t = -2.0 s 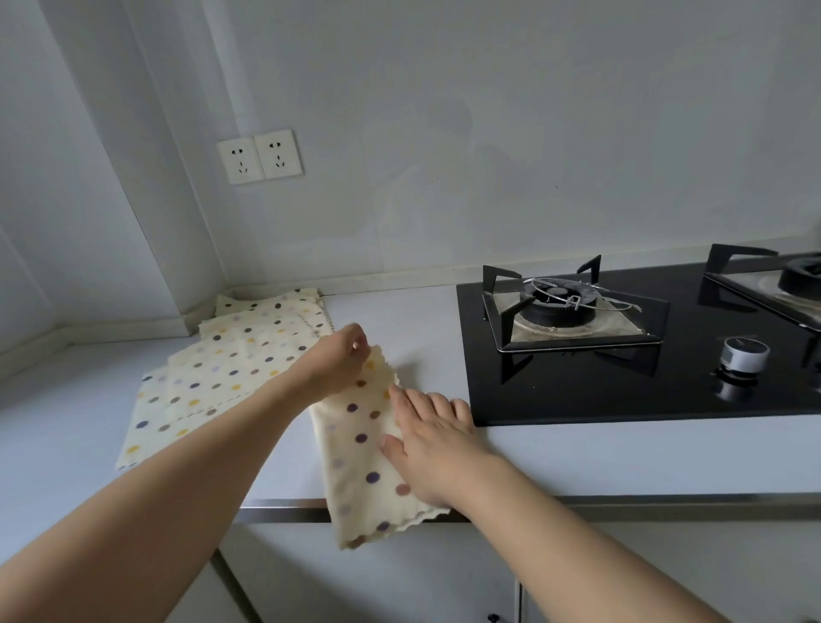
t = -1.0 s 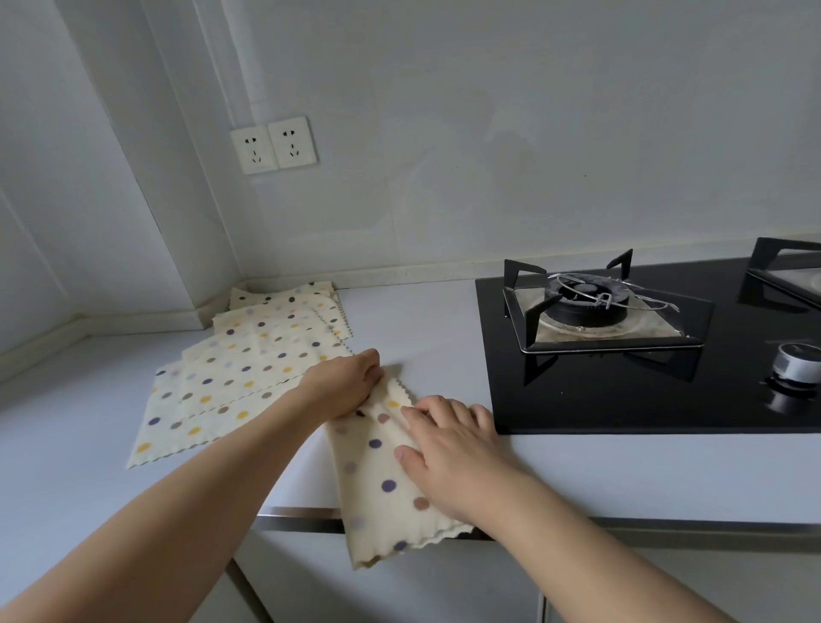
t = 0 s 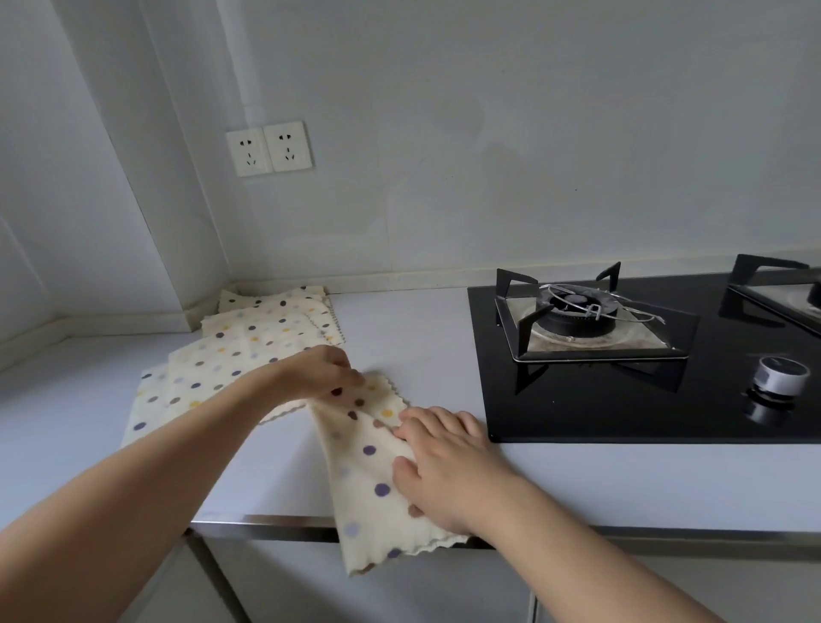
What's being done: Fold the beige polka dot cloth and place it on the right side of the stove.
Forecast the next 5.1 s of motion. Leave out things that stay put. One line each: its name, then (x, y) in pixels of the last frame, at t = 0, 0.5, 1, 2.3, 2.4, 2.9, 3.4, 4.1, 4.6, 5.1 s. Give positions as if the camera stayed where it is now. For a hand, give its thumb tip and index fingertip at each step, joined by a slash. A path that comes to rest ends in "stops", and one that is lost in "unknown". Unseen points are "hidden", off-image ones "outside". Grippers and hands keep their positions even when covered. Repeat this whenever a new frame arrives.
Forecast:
beige polka dot cloth: (376, 473) (372, 467) (372, 470) (374, 476) (373, 474) (373, 474) (375, 476) (377, 474) (372, 421) (372, 423)
left hand: (360, 378)/(349, 381) (349, 391)/(338, 390) (368, 377)/(344, 387) (327, 445)/(333, 441) (323, 445)/(323, 449) (290, 397)/(280, 427) (318, 418)/(323, 421) (356, 539)/(351, 497) (328, 391)/(316, 418) (326, 393)/(333, 387)
right hand: (399, 450)/(391, 419) (374, 452)/(383, 408) (388, 454)/(384, 408) (384, 462)/(383, 410) (383, 462)/(385, 411) (384, 462)/(383, 408) (385, 464)/(386, 410) (441, 534)/(430, 507) (391, 371)/(386, 379) (386, 391)/(370, 377)

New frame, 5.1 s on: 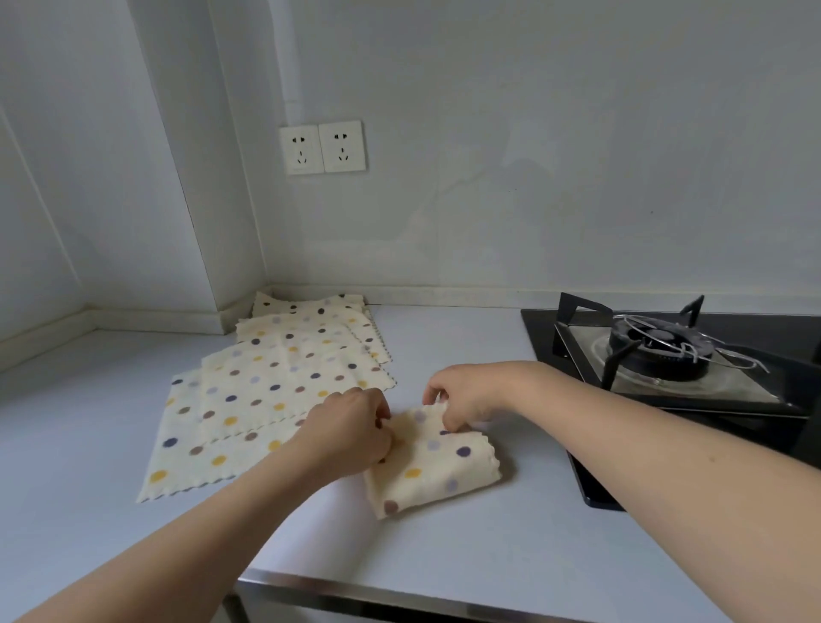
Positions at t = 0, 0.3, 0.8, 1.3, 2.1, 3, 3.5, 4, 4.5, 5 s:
beige polka dot cloth: (431, 462) (443, 478) (530, 435) (585, 250) outside outside outside outside outside outside
left hand: (382, 424)/(388, 416) (397, 440)/(399, 431) (512, 409)/(468, 390) (547, 220)/(541, 212) outside outside outside outside outside outside
right hand: (449, 427)/(427, 407) (456, 436)/(453, 432) (556, 414)/(568, 382) (618, 238)/(602, 230) outside outside outside outside outside outside

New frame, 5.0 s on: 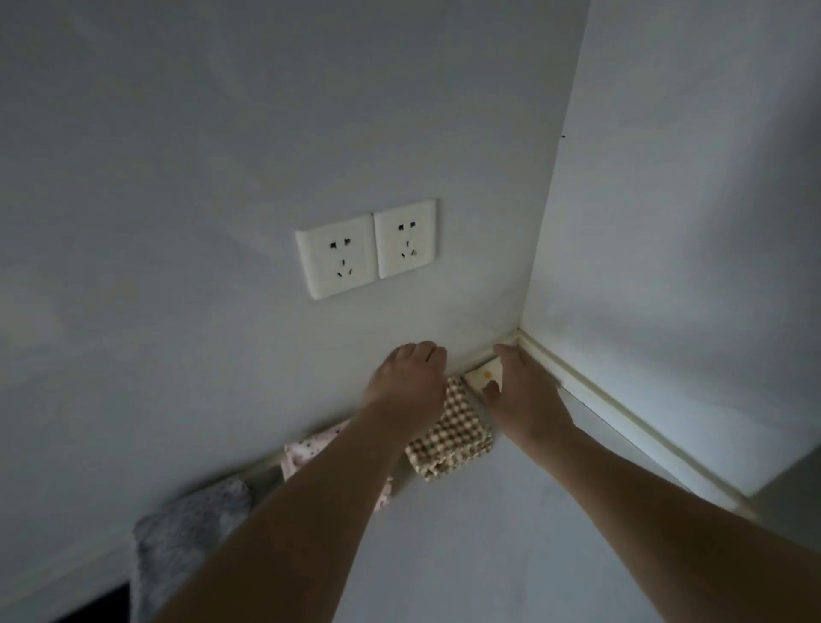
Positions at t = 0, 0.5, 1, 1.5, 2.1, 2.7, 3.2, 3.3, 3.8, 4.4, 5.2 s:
left hand: (441, 371)/(444, 344) outside/(22, 491) unknown
right hand: (487, 380)/(496, 345) (183, 589)/(219, 478) unknown

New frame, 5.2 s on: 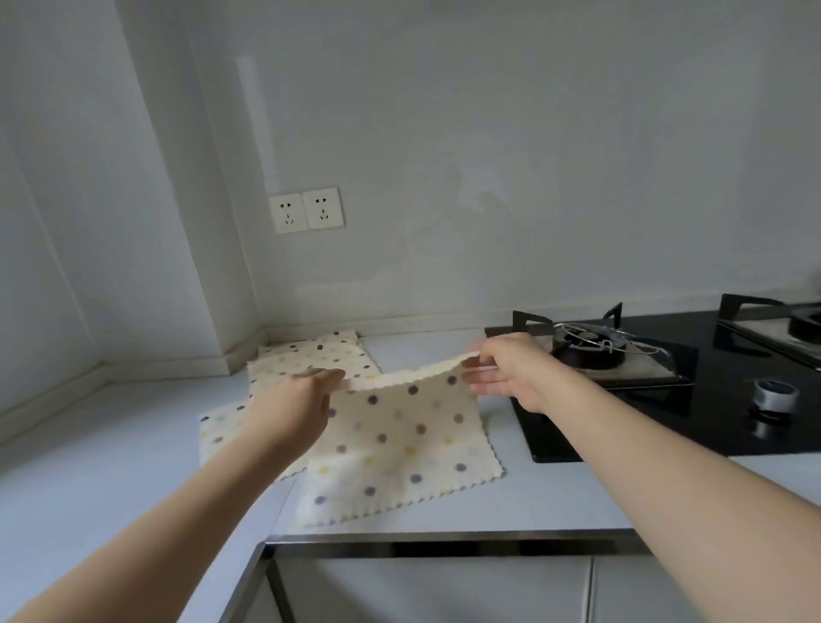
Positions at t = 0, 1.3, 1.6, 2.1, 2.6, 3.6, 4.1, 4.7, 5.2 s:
beige polka dot cloth: (400, 439) (407, 467) (423, 449) (431, 442) (416, 429) (418, 419) stops
left hand: (319, 385)/(342, 375) (347, 537)/(363, 529) (320, 534)/(347, 487) (344, 529)/(344, 508) (374, 383)/(373, 386) (379, 365)/(386, 370) (383, 369)/(393, 369) (393, 360)/(400, 363) (400, 349)/(403, 361)
right hand: (478, 355)/(469, 354) (498, 436)/(478, 422) (386, 512)/(382, 497) (369, 492)/(377, 505) (401, 367)/(401, 385) (419, 360)/(418, 361) (427, 345)/(424, 344) (414, 360)/(414, 361) (428, 341)/(423, 349)

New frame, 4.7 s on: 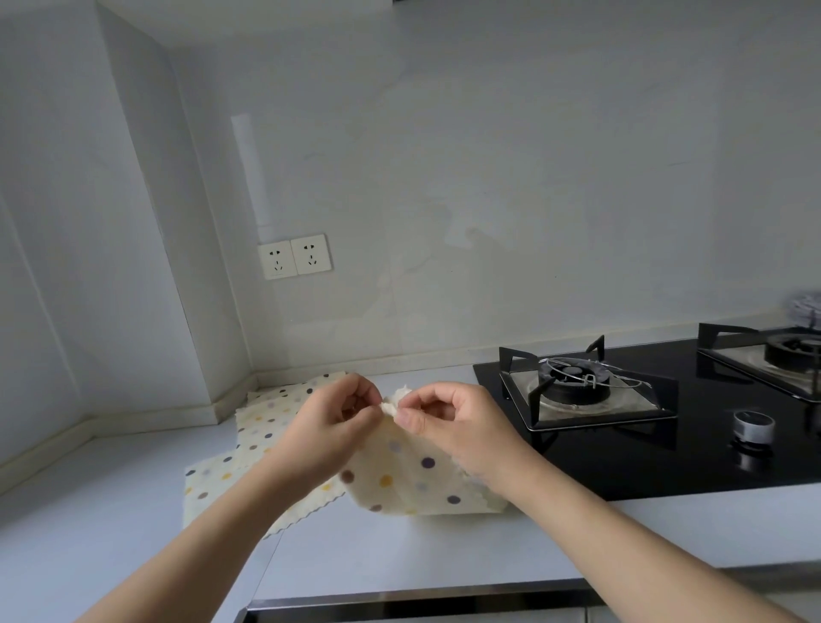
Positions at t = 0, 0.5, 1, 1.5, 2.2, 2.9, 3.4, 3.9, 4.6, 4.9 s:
beige polka dot cloth: (410, 473) (411, 467) (409, 442) (415, 420) (426, 373) (371, 405) (369, 439) (394, 498) (384, 505) (387, 503)
left hand: (375, 409)/(381, 413) (380, 399)/(383, 411) (372, 372)/(370, 393) (370, 307)/(354, 337) (366, 270)/(345, 254) (360, 296)/(352, 298) (357, 370)/(346, 376) (390, 535)/(379, 530) (351, 537)/(362, 533) (375, 546)/(371, 546)
right hand: (392, 412)/(393, 411) (407, 391)/(402, 398) (412, 365)/(417, 356) (418, 296)/(415, 313) (454, 215)/(433, 228) (415, 281)/(414, 290) (434, 325)/(433, 331) (409, 484)/(407, 468) (393, 533)/(399, 526) (409, 527)/(394, 484)

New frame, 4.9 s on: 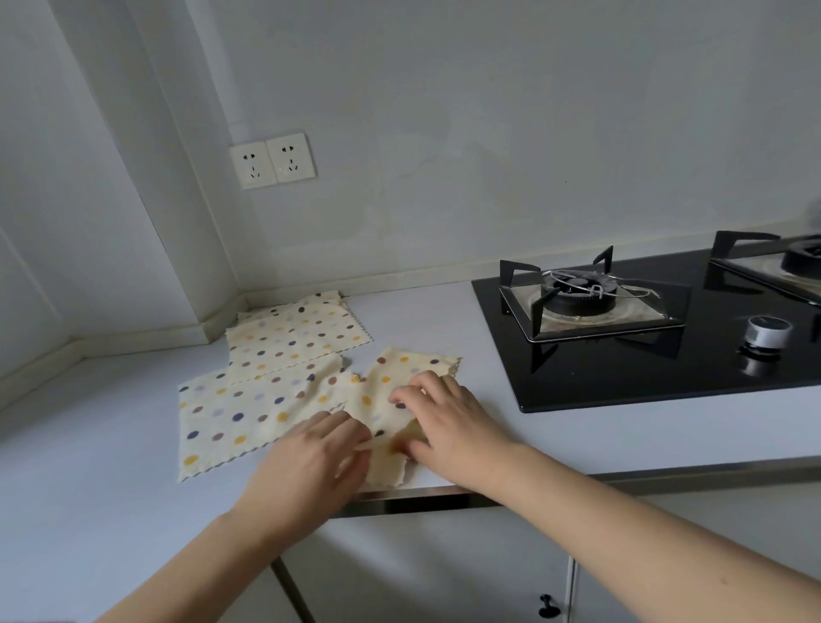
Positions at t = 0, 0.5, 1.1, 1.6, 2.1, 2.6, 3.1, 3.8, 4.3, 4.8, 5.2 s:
beige polka dot cloth: (382, 411) (390, 407) (391, 418) (393, 408) (393, 397) (397, 400) (394, 389) (417, 416) (415, 448) (417, 443) (444, 431)
left hand: (371, 451)/(367, 451) (366, 464)/(381, 452) (354, 457)/(383, 447) (383, 411)/(347, 436) (384, 395)/(343, 424) (388, 390)/(351, 424) (356, 401)/(346, 398) (375, 489)/(409, 443) (405, 402)/(424, 409) (434, 368)/(423, 363) (427, 352)/(432, 347)
right hand: (406, 434)/(390, 394) (405, 441)/(400, 436) (376, 410)/(377, 414) (416, 389)/(404, 387) (410, 360)/(397, 356) (394, 371)/(392, 371) (427, 371)/(430, 376) (457, 449)/(448, 447) (473, 475)/(461, 474) (486, 461)/(462, 464) (482, 424)/(512, 435)

